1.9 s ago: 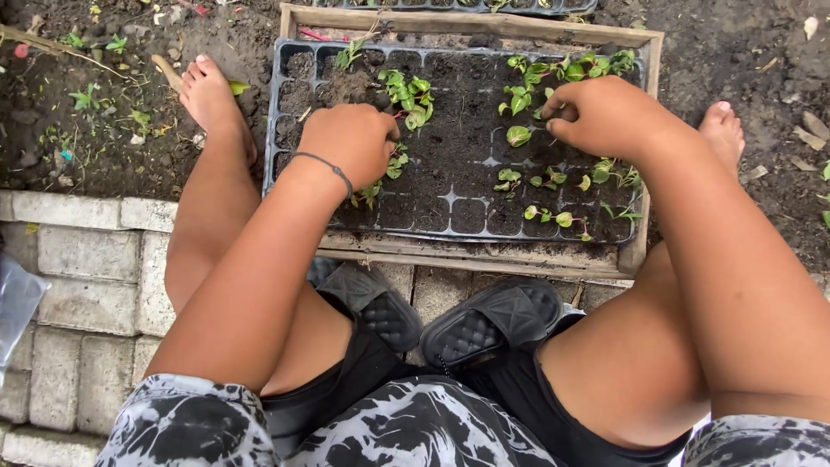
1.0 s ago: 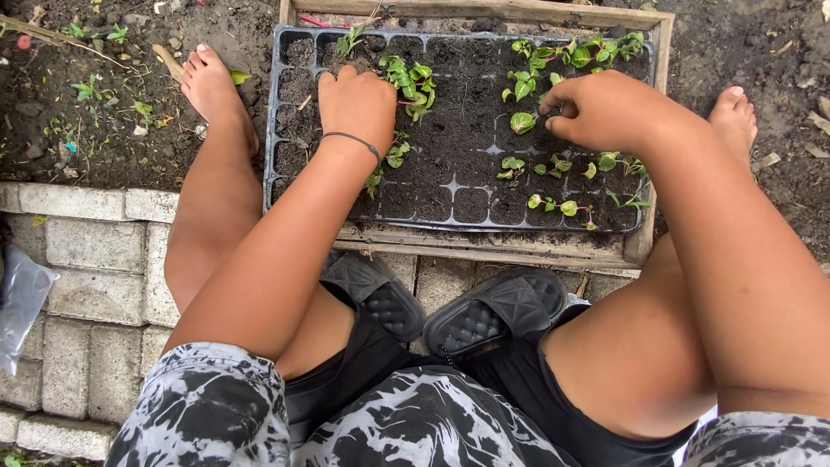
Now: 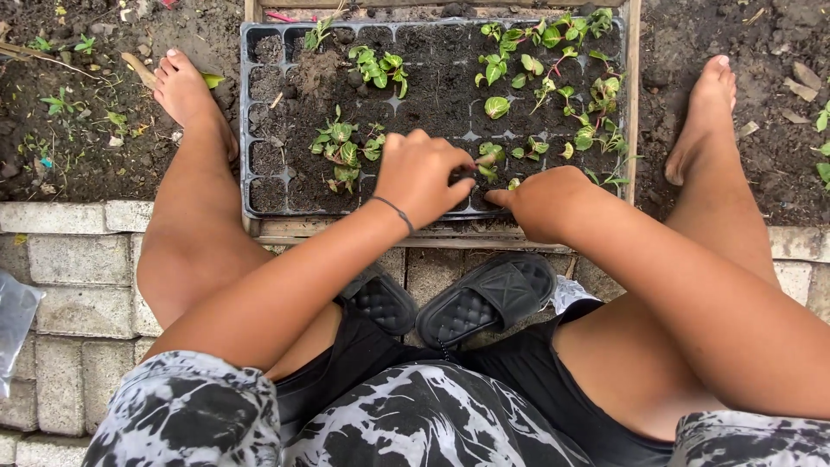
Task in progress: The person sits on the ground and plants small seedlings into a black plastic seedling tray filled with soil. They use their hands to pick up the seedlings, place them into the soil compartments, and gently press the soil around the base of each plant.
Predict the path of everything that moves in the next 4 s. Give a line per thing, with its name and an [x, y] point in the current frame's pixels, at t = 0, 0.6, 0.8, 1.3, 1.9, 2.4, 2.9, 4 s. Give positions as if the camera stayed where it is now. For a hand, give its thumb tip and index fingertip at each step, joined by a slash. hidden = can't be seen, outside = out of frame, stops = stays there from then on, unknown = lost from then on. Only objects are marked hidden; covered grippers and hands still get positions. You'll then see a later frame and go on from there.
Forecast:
small seedling with thin red stem: [486, 170] [487, 216] [493, 214] [493, 216] [494, 216] stops
left hand: [463, 182]/[465, 169] [487, 196]/[483, 193] [488, 198]/[482, 195] [489, 199]/[484, 194] [487, 197]/[478, 190] [481, 196]/[482, 190] [466, 205]/[480, 193] [463, 206]/[482, 192]
right hand: [531, 207]/[495, 192] [553, 247]/[517, 215] [549, 250]/[510, 217] [541, 242]/[518, 202] [538, 245]/[512, 202] [538, 249]/[507, 209] [538, 249]/[507, 207] [526, 253]/[502, 207]

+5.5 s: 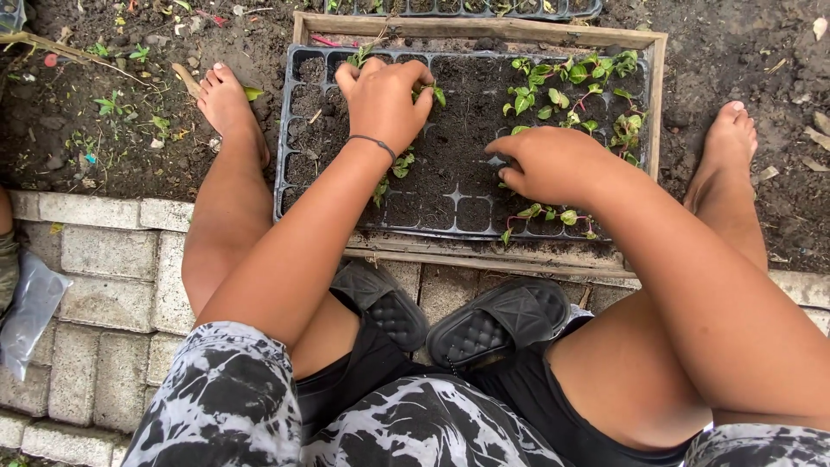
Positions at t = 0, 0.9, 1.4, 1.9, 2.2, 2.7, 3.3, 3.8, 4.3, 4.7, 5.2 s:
bright green leafy seedling: [432, 92] [478, 92] [469, 92] [454, 76] [458, 63] [456, 59] [472, 69] [486, 75] stops
left hand: [426, 86]/[424, 83] [448, 126]/[461, 72] [476, 116]/[471, 96] [454, 89]/[452, 80] [450, 77]/[449, 62] [451, 73]/[448, 64] [471, 79]/[467, 76] [470, 87]/[468, 88] [476, 82]/[467, 79] [474, 84]/[470, 76] [470, 79]/[469, 79]
right hand: [514, 174]/[496, 151] [509, 105]/[483, 103] [498, 103]/[484, 98] [491, 116]/[489, 94] [462, 109]/[484, 97] [464, 112]/[484, 96] [514, 90]/[507, 85] [496, 123]/[490, 109] [496, 127]/[491, 94] [499, 123]/[506, 89] [505, 109]/[509, 91]

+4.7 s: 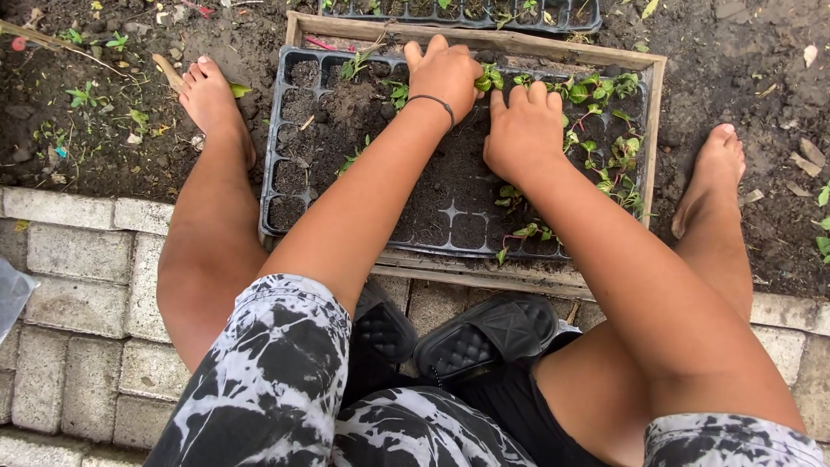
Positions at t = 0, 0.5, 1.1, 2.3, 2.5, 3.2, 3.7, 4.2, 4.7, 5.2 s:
left hand: [474, 89]/[470, 82] [471, 84]/[470, 84] [482, 122]/[468, 98] [433, 113]/[447, 87] [427, 161]/[429, 133] [421, 171]/[426, 149] [438, 129]/[443, 129] [427, 114]/[428, 92] [358, 95]/[366, 54] [389, 114]/[388, 95]
right hand: [498, 129]/[506, 96] [504, 116]/[508, 98] [494, 122]/[499, 94] [501, 116]/[493, 98] [500, 118]/[486, 90] [490, 114]/[492, 110] [465, 127]/[464, 129] [462, 116]/[461, 112] [459, 112]/[454, 107] [424, 162]/[423, 153]

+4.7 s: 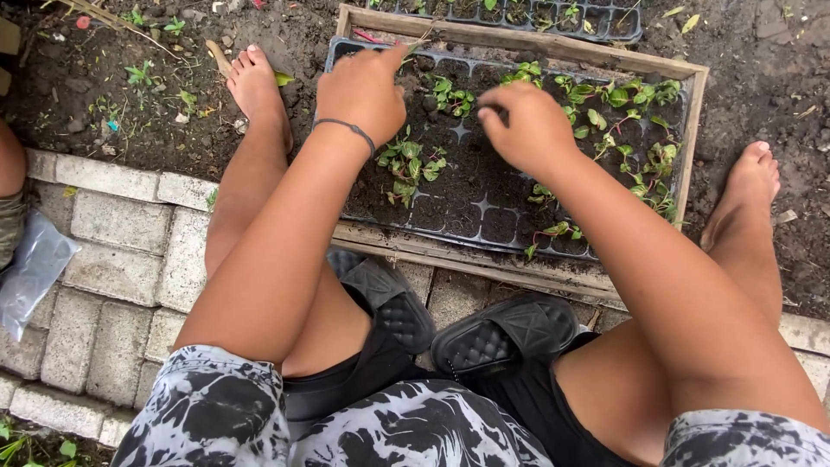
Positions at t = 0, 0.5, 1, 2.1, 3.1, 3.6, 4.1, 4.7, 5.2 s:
small round-leaved seedling: [460, 102] [460, 102] [460, 102] [489, 96] [489, 104] [491, 106] stops
left hand: [389, 89]/[401, 48] [418, 110]/[419, 91] [432, 129]/[441, 109] [492, 116]/[499, 95] [491, 119]/[495, 108] stops
right hand: [489, 112]/[483, 106] [449, 159]/[449, 151] [479, 117]/[482, 118] [530, 121]/[521, 112] [514, 142]/[514, 126] [519, 118]/[509, 96] [516, 114]/[516, 102] [513, 112]/[511, 99] [522, 150]/[522, 119]

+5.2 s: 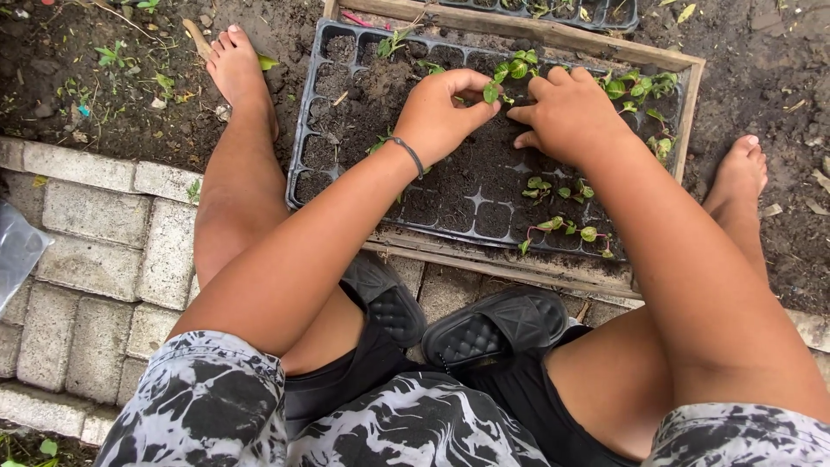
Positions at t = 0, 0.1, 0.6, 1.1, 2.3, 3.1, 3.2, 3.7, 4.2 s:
small round-leaved seedling: [494, 93] [494, 93] [503, 101] [506, 111] [503, 110] [507, 108] [507, 105] stops
left hand: [492, 108]/[497, 96] [492, 108]/[497, 96] [490, 113]/[496, 95] [489, 108]/[498, 103] [489, 108]/[491, 102] [490, 116]/[491, 101] [491, 114]/[492, 98] [499, 129]/[486, 121] [501, 136]/[487, 115]
right hand: [517, 141]/[518, 109] [522, 138]/[519, 109] [542, 117]/[540, 98] [547, 180]/[511, 129] [531, 167]/[516, 111] [532, 175]/[507, 127] [536, 171]/[509, 123] [536, 163]/[519, 108] [530, 165]/[512, 125]

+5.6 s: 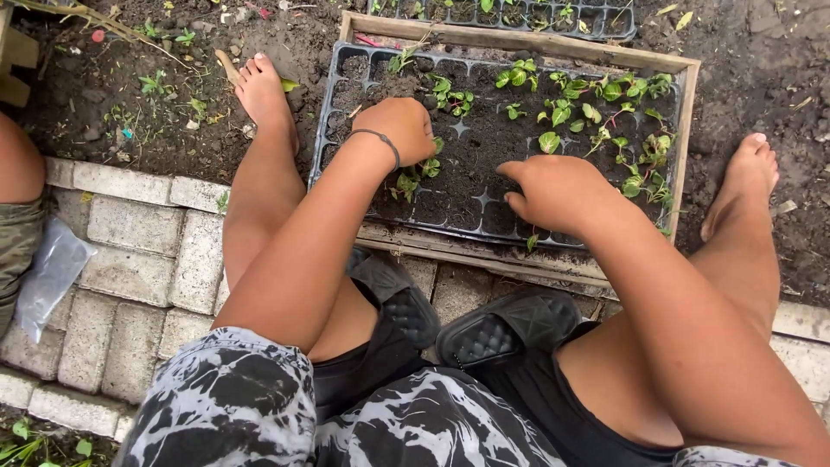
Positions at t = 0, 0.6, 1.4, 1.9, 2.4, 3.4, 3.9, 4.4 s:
seedling with dark veined leaves: hidden [474, 128] [486, 114] [514, 105] [510, 111] [494, 120] [492, 112] [490, 107]
left hand: [425, 141]/[418, 152] [476, 112]/[483, 95] [498, 125]/[501, 114] [481, 123]/[487, 112] [509, 139]/[509, 123] [493, 132]/[495, 120] [487, 127]/[488, 114] [487, 121]/[488, 108]
right hand: [512, 196]/[508, 170] [501, 143]/[495, 124] [523, 140]/[515, 97] [527, 124]/[516, 114] [518, 120]/[517, 123] [496, 186]/[509, 159] [524, 146]/[524, 126] [510, 142]/[517, 130]

